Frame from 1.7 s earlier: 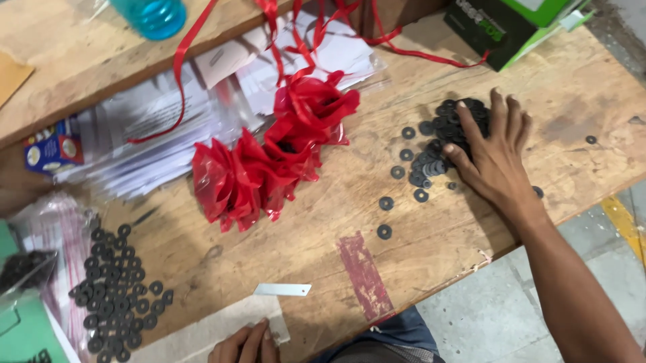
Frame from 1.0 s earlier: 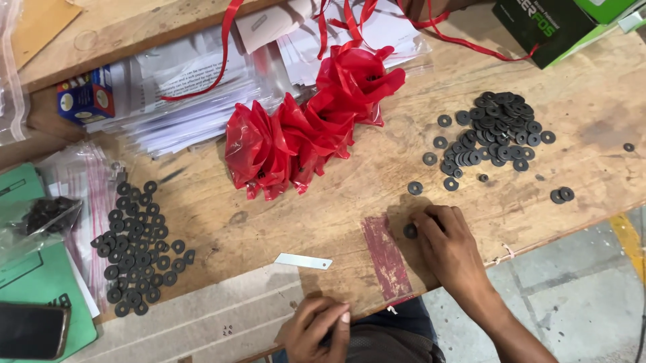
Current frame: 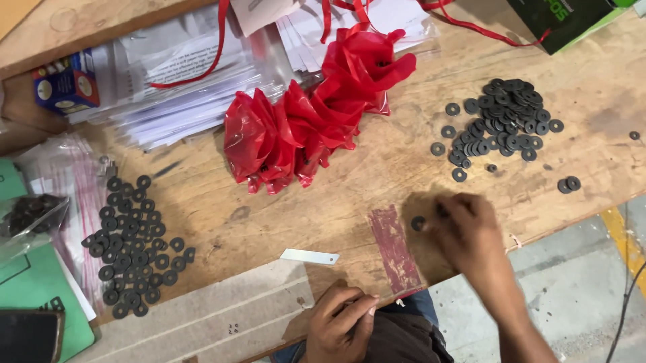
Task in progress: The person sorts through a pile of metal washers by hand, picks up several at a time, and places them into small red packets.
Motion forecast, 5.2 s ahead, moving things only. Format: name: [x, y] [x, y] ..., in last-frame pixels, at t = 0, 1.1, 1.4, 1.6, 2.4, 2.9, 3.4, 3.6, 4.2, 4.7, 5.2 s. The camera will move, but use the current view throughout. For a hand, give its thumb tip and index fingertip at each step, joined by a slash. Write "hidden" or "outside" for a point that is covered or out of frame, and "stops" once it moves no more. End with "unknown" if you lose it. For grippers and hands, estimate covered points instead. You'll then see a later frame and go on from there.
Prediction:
black metal washer: [442, 210] [212, 225] stops
black metal washer: [437, 148] [437, 148] [437, 148] [437, 148] [437, 148] [355, 192] [331, 198] stops
left hand: [372, 306]/[376, 297] [379, 320]/[383, 311] [396, 322]/[403, 310] [397, 302]/[400, 291] [401, 299]/[406, 287] [403, 300]/[408, 288] [402, 299]/[407, 289] [402, 299]/[407, 288] [401, 300]/[407, 288] [398, 301]/[405, 289] [397, 301]/[402, 292]
right hand: [442, 222]/[446, 201] [273, 209]/[254, 184] [451, 224]/[449, 206] [476, 224]/[479, 209] [406, 209]/[397, 187] [415, 212]/[409, 187] [466, 207]/[472, 186] [466, 198]/[474, 179] [432, 211]/[437, 184] [472, 163]/[469, 147] [466, 162]/[459, 150]

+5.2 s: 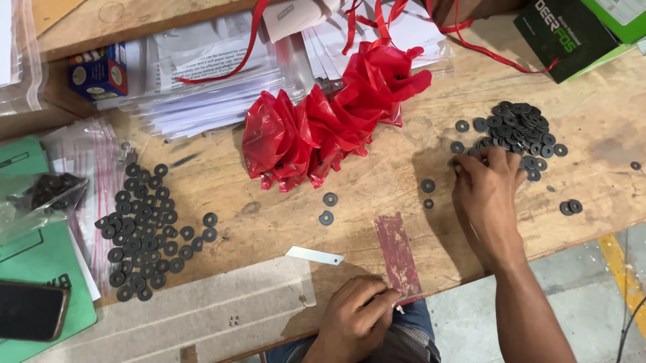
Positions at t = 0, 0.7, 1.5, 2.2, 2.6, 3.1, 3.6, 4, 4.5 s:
handful of black washers: hidden hidden hidden [406, 225] [398, 241] [412, 252] [404, 243] stops
left hand: [389, 303]/[395, 293] [386, 308]/[393, 296] [386, 307]/[395, 294] [397, 278]/[401, 261] [382, 253]/[391, 233] [377, 239]/[416, 238] [361, 240]/[404, 227] stops
right hand: [460, 172]/[453, 160] [434, 179]/[432, 167] [412, 210]/[408, 190] [412, 235]/[412, 215] [410, 237]/[411, 226] [456, 199]/[454, 184] [437, 218]/[441, 202] [433, 231]/[430, 222] [482, 197]/[484, 180]

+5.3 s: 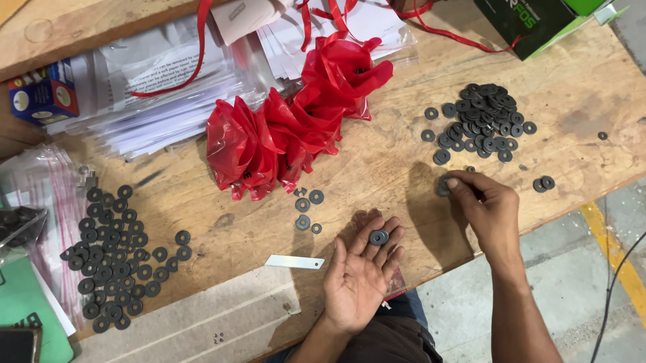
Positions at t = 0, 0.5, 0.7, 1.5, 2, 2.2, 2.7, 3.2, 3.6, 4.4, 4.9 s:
right hand: [452, 182]/[452, 172] [436, 192]/[444, 175] [443, 185]/[448, 175] [430, 195]/[439, 187] [395, 243]/[388, 224] [385, 249]/[378, 229] [441, 199]/[441, 180] [463, 167]/[460, 157] [425, 195]/[428, 178] [451, 200]/[452, 188] [473, 164]/[461, 146]

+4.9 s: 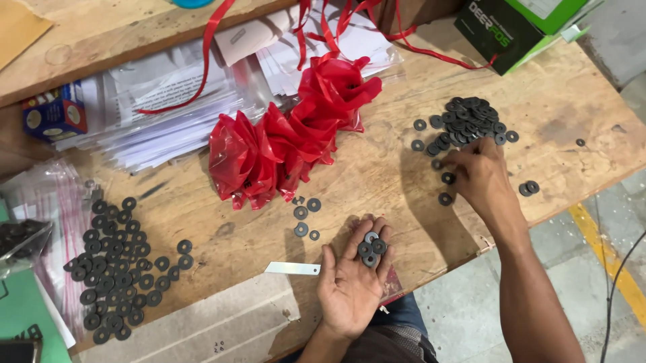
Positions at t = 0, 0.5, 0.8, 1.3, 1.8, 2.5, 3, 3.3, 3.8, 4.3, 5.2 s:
left hand: [322, 245]/[369, 221] [323, 246]/[368, 222] [322, 244]/[367, 221] [325, 243]/[369, 220] [323, 246]/[370, 224] [323, 244]/[368, 219] [326, 241]/[365, 216] [323, 236]/[365, 210] [320, 242]/[362, 213] stops
right hand: [460, 170]/[448, 154] [425, 179]/[426, 170] [419, 192]/[415, 180] [432, 202]/[430, 190] [459, 159]/[464, 148] [397, 234]/[391, 233] [386, 259]/[377, 238] [383, 270]/[377, 253] [376, 256]/[363, 237] [374, 267]/[364, 249] [379, 266]/[374, 244]

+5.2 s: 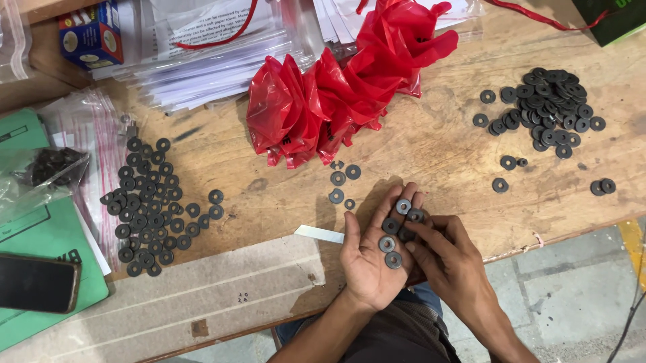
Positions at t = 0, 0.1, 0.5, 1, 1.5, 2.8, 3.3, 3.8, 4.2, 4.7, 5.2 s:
shiny metal washer: hidden hidden hidden hidden hidden hidden hidden [582, 134] [574, 157] [568, 160] [488, 186]
right hand: [412, 246]/[410, 222] [415, 245]/[415, 220] [426, 230]/[429, 205] [499, 216]/[501, 201] [576, 156]/[585, 144] [446, 234]/[442, 218] [478, 231]/[481, 220] [587, 146]/[597, 128] [578, 159]/[584, 148] [569, 164]/[578, 152] [510, 185]/[502, 170]

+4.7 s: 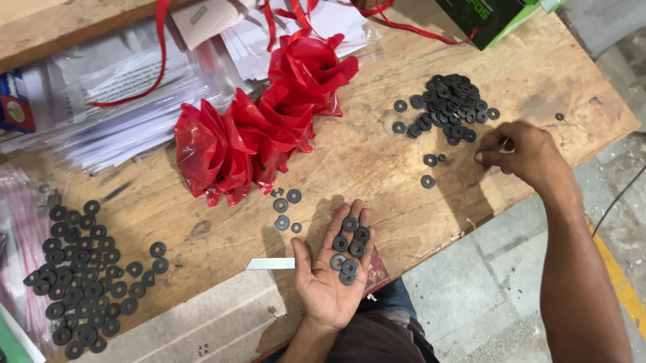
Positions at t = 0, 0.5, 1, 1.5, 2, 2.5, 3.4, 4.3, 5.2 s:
shiny metal washer: [480, 155] [420, 191] [356, 242] [356, 239] [354, 239] [356, 239] [358, 238] [359, 239] [347, 237]
right hand: [481, 159]/[486, 147] [436, 186]/[428, 174] [390, 214]/[381, 200] [404, 232]/[398, 218] [362, 279]/[362, 261] [379, 245]/[374, 234] [443, 212]/[446, 203] [483, 141]/[481, 135] [382, 276]/[356, 259]

